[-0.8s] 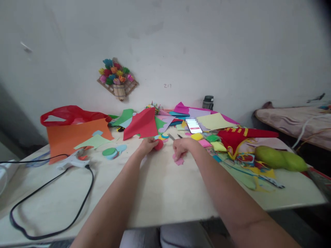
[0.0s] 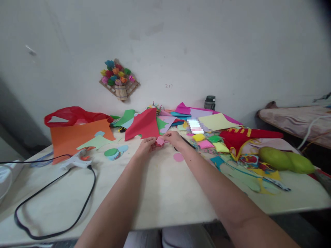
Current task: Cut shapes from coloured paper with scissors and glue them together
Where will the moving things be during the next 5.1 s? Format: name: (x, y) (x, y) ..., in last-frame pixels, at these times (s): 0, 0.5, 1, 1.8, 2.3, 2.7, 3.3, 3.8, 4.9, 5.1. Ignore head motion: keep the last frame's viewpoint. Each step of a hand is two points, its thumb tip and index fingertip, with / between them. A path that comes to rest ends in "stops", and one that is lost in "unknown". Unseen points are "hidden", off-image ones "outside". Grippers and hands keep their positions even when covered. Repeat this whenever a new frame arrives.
pink paper flower cutout: (160, 141) (158, 140) (156, 139) (158, 139) (156, 140) (149, 140) (153, 145) (152, 149) stops
red paper circle: (157, 144) (157, 144) (156, 143) (155, 144) (153, 145) (148, 144) (151, 149) stops
pink paper circle: (178, 157) (178, 157) (167, 151) (162, 147) stops
left hand: (158, 138)/(159, 140) (159, 140)/(158, 141) (156, 138)/(156, 140) (158, 142)/(155, 142) (155, 141)/(153, 144) (150, 141)/(146, 144) (155, 146)/(150, 149) (151, 148)/(149, 150) (142, 147)/(144, 141) (151, 150)/(151, 149)
right hand: (160, 136)/(163, 138) (163, 142)/(163, 136) (164, 151)/(165, 136) (159, 137)/(162, 141) (160, 136)/(159, 139) (156, 150)/(152, 147) (154, 140)/(156, 143) (153, 145)/(154, 147) (152, 149)/(153, 151) (153, 148)/(153, 151)

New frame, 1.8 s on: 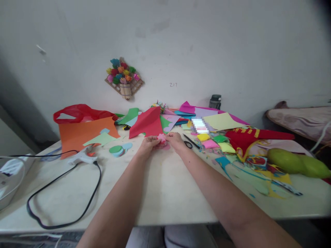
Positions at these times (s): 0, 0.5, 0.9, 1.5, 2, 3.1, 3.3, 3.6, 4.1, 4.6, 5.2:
pink paper flower cutout: (162, 138) (160, 138) (153, 138) (157, 143) (156, 147) stops
red paper circle: (159, 143) (157, 143) (152, 142) (155, 147) stops
black pencil: (192, 141) (192, 141) (192, 141) (192, 141) (192, 141) (192, 141) (192, 141) (192, 141) (187, 137) (179, 135) (162, 142)
left hand: (162, 140)/(159, 140) (159, 140)/(156, 142) (154, 139)/(150, 142) (159, 144)/(154, 147) (155, 146)/(153, 149) (146, 145)/(148, 139) (155, 148)/(155, 147) (159, 154)/(158, 150) (160, 155)/(159, 149) (162, 156)/(158, 148) (162, 159)/(157, 147)
right hand: (163, 136)/(166, 139) (164, 135)/(163, 138) (160, 149)/(156, 145) (158, 138)/(160, 142) (157, 143)/(158, 145) (156, 147)/(157, 150) (156, 147)/(157, 149) (155, 146)/(156, 149) (187, 138)/(189, 136) (178, 129)/(174, 128) (158, 141)/(156, 143)

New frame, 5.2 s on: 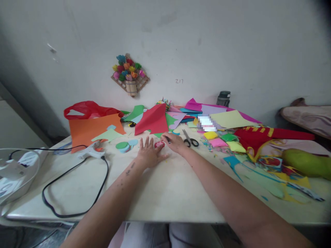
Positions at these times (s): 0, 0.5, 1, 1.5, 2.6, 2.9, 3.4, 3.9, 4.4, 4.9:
black pencil: (168, 139) (166, 142) (167, 142) (168, 139) (169, 141) (168, 142) (167, 142) (168, 141) (174, 136) (172, 131)
left hand: (168, 156)/(162, 144) (154, 141)/(154, 141) (168, 154)/(164, 147) (168, 156)/(161, 145) (167, 156)/(161, 146) (167, 156)/(161, 147) stops

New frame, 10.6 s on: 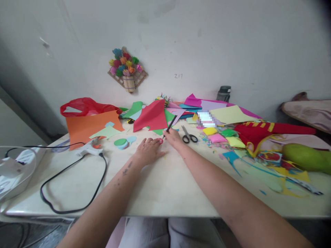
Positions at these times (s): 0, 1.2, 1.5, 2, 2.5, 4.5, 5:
left hand: (166, 152)/(164, 142) (166, 152)/(163, 143) (166, 153)/(163, 142) (166, 152)/(163, 142) (165, 151)/(164, 142) (153, 146)/(157, 138) (152, 146)/(158, 139)
right hand: (163, 131)/(163, 133) (162, 133)/(162, 136) (162, 133)/(162, 136) (163, 132)/(163, 134) (159, 132)/(161, 136) (158, 137)/(159, 139) (158, 137)/(159, 138)

